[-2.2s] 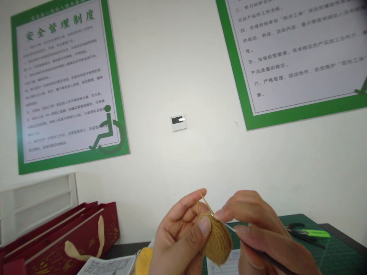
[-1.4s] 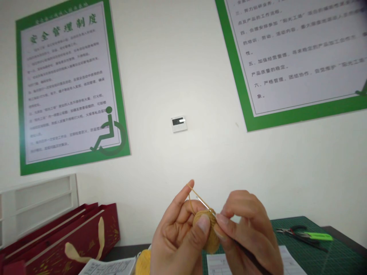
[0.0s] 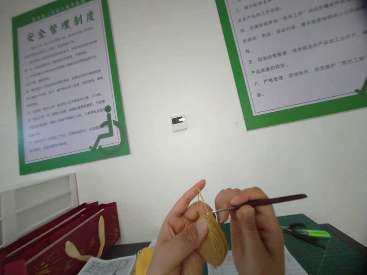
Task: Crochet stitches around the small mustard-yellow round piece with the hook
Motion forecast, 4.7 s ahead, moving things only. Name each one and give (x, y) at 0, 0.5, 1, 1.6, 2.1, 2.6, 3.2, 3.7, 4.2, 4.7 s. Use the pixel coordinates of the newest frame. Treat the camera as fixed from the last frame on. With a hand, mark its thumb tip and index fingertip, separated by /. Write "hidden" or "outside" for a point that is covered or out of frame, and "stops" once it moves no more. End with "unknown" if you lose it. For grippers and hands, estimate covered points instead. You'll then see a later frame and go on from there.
crochet hook with dark red handle: (255, 202) (230, 196) (241, 195) (257, 271) (240, 229) (265, 243) (239, 216) (246, 205) (231, 199) (244, 192)
small mustard-yellow round crochet piece: (213, 241) (202, 226) (201, 230) (204, 231) (201, 229) (199, 225) (200, 227) (206, 239) (205, 227) (208, 226)
left hand: (209, 223)/(203, 184) (207, 212)/(194, 188) (202, 211)/(193, 190) (203, 215)/(192, 192) (203, 216)/(191, 190) (206, 214)/(187, 185) (203, 215)/(190, 189) (203, 222)/(201, 195) (207, 213)/(195, 190) (210, 211)/(197, 190)
right hand: (247, 207)/(235, 208) (219, 198)/(213, 202) (230, 196)/(225, 200) (218, 228)/(213, 234) (212, 216)/(213, 218) (223, 222)/(219, 220) (211, 213)/(213, 215) (240, 203)/(234, 211) (222, 199)/(215, 205) (235, 193)/(229, 199)

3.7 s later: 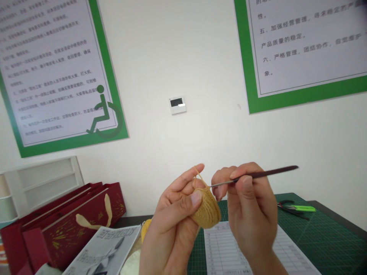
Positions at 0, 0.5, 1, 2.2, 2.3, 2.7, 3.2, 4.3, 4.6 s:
crochet hook with dark red handle: (251, 176) (234, 171) (248, 164) (239, 234) (235, 218) (234, 168) (243, 233) (252, 168) (273, 182)
small mustard-yellow round crochet piece: (205, 209) (205, 198) (208, 196) (200, 196) (201, 195) (204, 200) (208, 200) (204, 199) (205, 199)
left hand: (203, 194)/(201, 168) (208, 185)/(195, 164) (211, 182)/(197, 164) (206, 186)/(189, 164) (207, 186)/(188, 163) (205, 186)/(191, 163) (213, 191)/(196, 163) (205, 185)/(193, 168) (206, 186)/(192, 169)
right hand: (243, 175)/(237, 182) (224, 171)/(216, 177) (239, 165)/(231, 171) (209, 193)/(208, 199) (213, 193)/(212, 193) (228, 161)/(223, 181) (218, 191)/(216, 197) (237, 171)/(230, 175) (237, 180)/(233, 181)

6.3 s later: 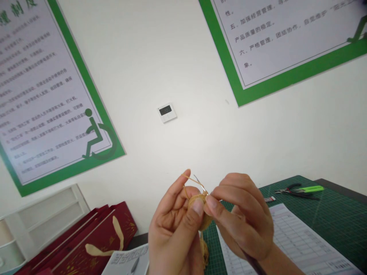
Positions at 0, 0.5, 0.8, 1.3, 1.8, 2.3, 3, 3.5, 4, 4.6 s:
crochet hook with dark red handle: (234, 238) (226, 176) (225, 178) (237, 171) (247, 253) (233, 229) (230, 186) (241, 179) (232, 175) (267, 187)
small mustard-yellow round crochet piece: (200, 212) (202, 219) (197, 213) (196, 213) (199, 218) (193, 209) (195, 211) (201, 223) (198, 213) (199, 215)
left hand: (204, 200)/(187, 173) (198, 207)/(190, 181) (199, 200)/(183, 174) (197, 198)/(182, 178) (202, 204)/(184, 178) (198, 199)/(178, 176) (198, 200)/(181, 176) (196, 210)/(191, 177) (200, 201)/(186, 179) (198, 201)/(186, 180)
right hand: (211, 198)/(205, 209) (226, 168)/(223, 191) (211, 183)/(207, 186) (225, 176)/(217, 181) (211, 227)/(202, 227) (206, 204)/(200, 208) (206, 189)/(210, 193) (234, 180)/(225, 188) (217, 180)/(210, 186) (229, 196)/(223, 198)

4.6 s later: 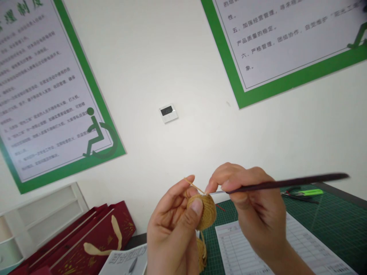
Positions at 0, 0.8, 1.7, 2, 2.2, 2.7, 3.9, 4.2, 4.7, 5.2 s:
crochet hook with dark red handle: (270, 185) (234, 235) (248, 239) (254, 189) (229, 244) (232, 240) (232, 172) (239, 168) (265, 235) (243, 208)
right hand: (233, 193)/(227, 195) (214, 201)/(209, 208) (215, 202)/(209, 213) (226, 195)/(219, 194) (210, 199)/(205, 209) (210, 203)/(203, 207) (221, 174)/(213, 181) (233, 172)/(223, 179) (229, 219)/(215, 221) (211, 205)/(211, 204)

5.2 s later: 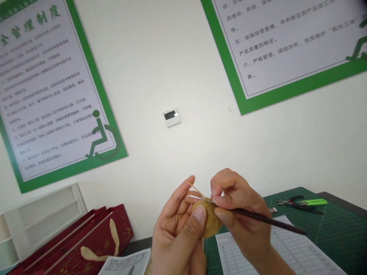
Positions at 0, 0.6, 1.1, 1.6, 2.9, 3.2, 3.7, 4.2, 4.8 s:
crochet hook with dark red handle: (247, 214) (231, 178) (239, 242) (231, 182) (262, 256) (264, 222) (276, 218) (237, 189) (254, 180)
small mustard-yellow round crochet piece: (208, 218) (205, 217) (207, 217) (212, 227) (211, 222) (212, 222) (204, 212) (207, 216) (211, 228)
left hand: (206, 206)/(191, 180) (204, 204)/(190, 182) (213, 208)/(196, 180) (209, 212)/(203, 191) (209, 207)/(196, 186) (212, 209)/(198, 185) (209, 201)/(191, 180) (207, 202)/(192, 183) (205, 210)/(202, 187)
right hand: (215, 210)/(216, 209) (228, 172)/(225, 195) (215, 208)/(212, 219) (234, 171)/(229, 192) (226, 222)/(219, 227) (225, 209)/(220, 209) (230, 200)/(223, 201) (215, 193)/(218, 196) (246, 181)/(237, 189)

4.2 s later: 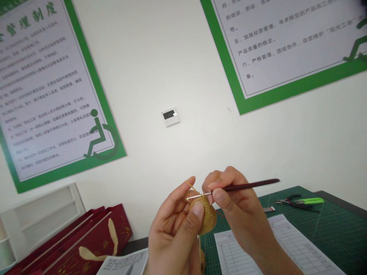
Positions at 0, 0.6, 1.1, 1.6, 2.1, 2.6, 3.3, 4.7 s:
crochet hook with dark red handle: (234, 188) (250, 179) (229, 181) (250, 178) (281, 218) (278, 201) (268, 217) (238, 237)
small mustard-yellow round crochet piece: (204, 215) (207, 227) (204, 213) (205, 216) (208, 218) (208, 218) (210, 218) (207, 216)
left hand: (204, 201)/(190, 182) (202, 209)/(199, 186) (208, 203)/(196, 186) (204, 202)/(193, 186) (208, 207)/(194, 186) (208, 206)/(195, 186) (210, 207)/(196, 184) (215, 208)/(194, 180)
right hand: (212, 192)/(215, 196) (242, 180)/(233, 188) (219, 185)/(212, 189) (236, 185)/(227, 187) (236, 211)/(229, 209) (241, 205)/(234, 203) (229, 206)/(223, 203) (216, 205)/(212, 218)

